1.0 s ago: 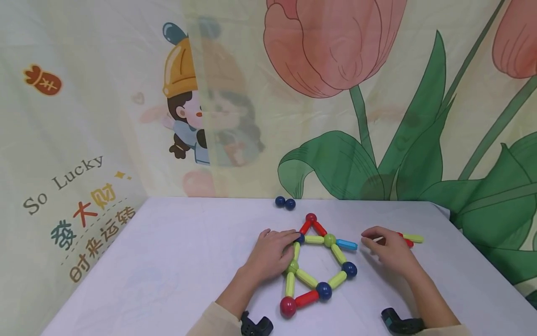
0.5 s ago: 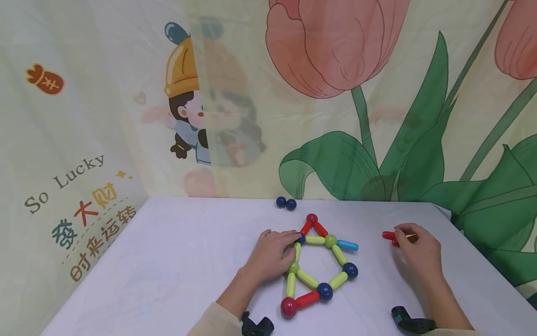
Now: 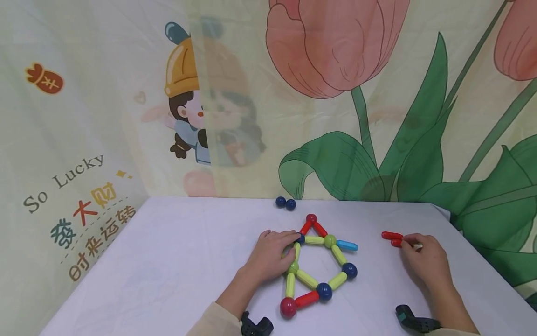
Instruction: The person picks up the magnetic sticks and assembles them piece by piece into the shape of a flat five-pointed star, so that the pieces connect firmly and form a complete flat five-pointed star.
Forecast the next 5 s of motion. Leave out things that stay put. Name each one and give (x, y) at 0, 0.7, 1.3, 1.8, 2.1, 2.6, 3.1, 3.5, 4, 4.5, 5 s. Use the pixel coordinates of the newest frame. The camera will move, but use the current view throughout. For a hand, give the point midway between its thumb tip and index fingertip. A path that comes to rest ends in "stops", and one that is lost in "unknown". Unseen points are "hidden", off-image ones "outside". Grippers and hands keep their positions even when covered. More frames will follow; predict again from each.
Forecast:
red magnetic stick: (400, 244) (395, 244) (392, 241) (387, 239) (381, 243) (368, 255) (362, 262) (361, 261) (360, 260) stops
right hand: (405, 244) (399, 247) (398, 239) (392, 236) (384, 239) (369, 252) (363, 256) (362, 255) (363, 250) (360, 248) (355, 226)

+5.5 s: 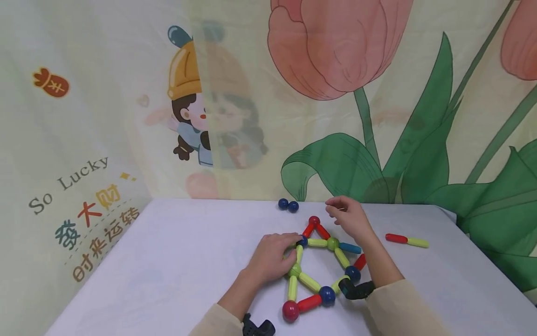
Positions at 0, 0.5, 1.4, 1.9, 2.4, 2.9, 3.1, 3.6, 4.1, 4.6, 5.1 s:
dark blue magnetic ball: (294, 206) (294, 206) (294, 205) (295, 206) (299, 201) (306, 204) (309, 204) (313, 207) (319, 214) (325, 220) (333, 224)
left hand: (298, 245) (291, 242) (288, 242) stops
right hand: (326, 206) (303, 203) (291, 204) (293, 206) (296, 200) (305, 203) (308, 203) (312, 205) (316, 212) (323, 219) (331, 223)

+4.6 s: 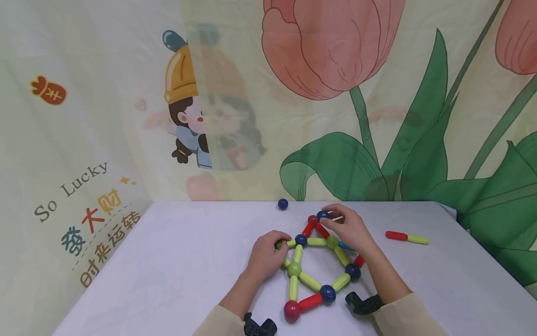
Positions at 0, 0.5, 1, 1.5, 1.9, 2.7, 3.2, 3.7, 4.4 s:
dark blue magnetic ball: (323, 217) (331, 221) (340, 227) (358, 237) (369, 245) (366, 250) (363, 250) hidden hidden
right hand: (321, 216) (330, 220) (339, 226) (356, 232) (368, 240) (366, 247) (365, 243) (354, 253) (356, 245)

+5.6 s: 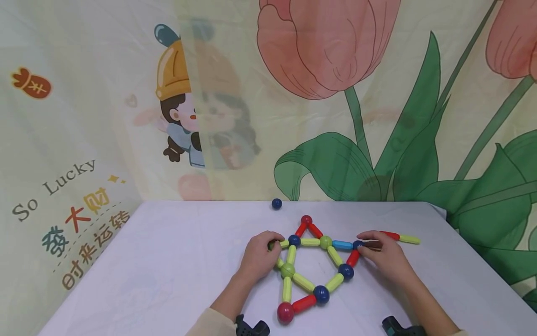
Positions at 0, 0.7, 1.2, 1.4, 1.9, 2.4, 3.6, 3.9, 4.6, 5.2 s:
magnetic stick-and-ball star assembly: (310, 268) (314, 264) (319, 262) (319, 262) (318, 259) (316, 262) (311, 263) stops
dark blue magnetic ball: (358, 245) (306, 220) stops
left hand: (281, 242) (282, 246) (285, 250) (285, 250) (286, 251) (287, 255) (291, 248) stops
right hand: (358, 245) (351, 249) (347, 252) (347, 251) (344, 252) (339, 257) (351, 242) (381, 233) (387, 241) (390, 244)

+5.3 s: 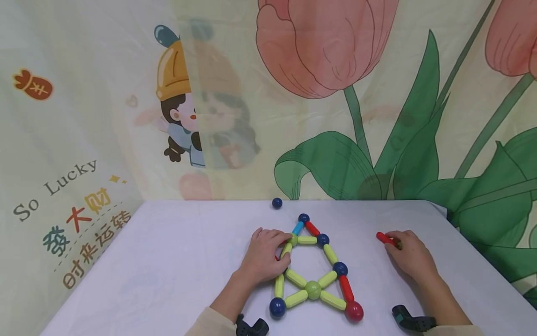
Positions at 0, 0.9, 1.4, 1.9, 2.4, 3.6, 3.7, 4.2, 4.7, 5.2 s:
red magnetic stick: (386, 239) (361, 237) (347, 241) (342, 242) stops
right hand: (388, 243) (360, 241) (345, 244) (341, 247) (340, 246) (362, 235) (365, 233) (390, 232) (398, 236) (402, 242)

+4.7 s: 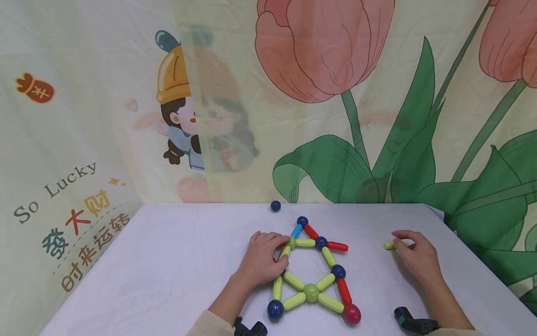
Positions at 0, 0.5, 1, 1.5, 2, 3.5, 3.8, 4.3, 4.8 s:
lime green magnetic stick: (392, 245) (394, 245) (386, 244) (385, 237) (380, 236) (350, 262) stops
right hand: (396, 238) (399, 244) (392, 246) (390, 240) (384, 238) (351, 257) (350, 257) (350, 256) (353, 240)

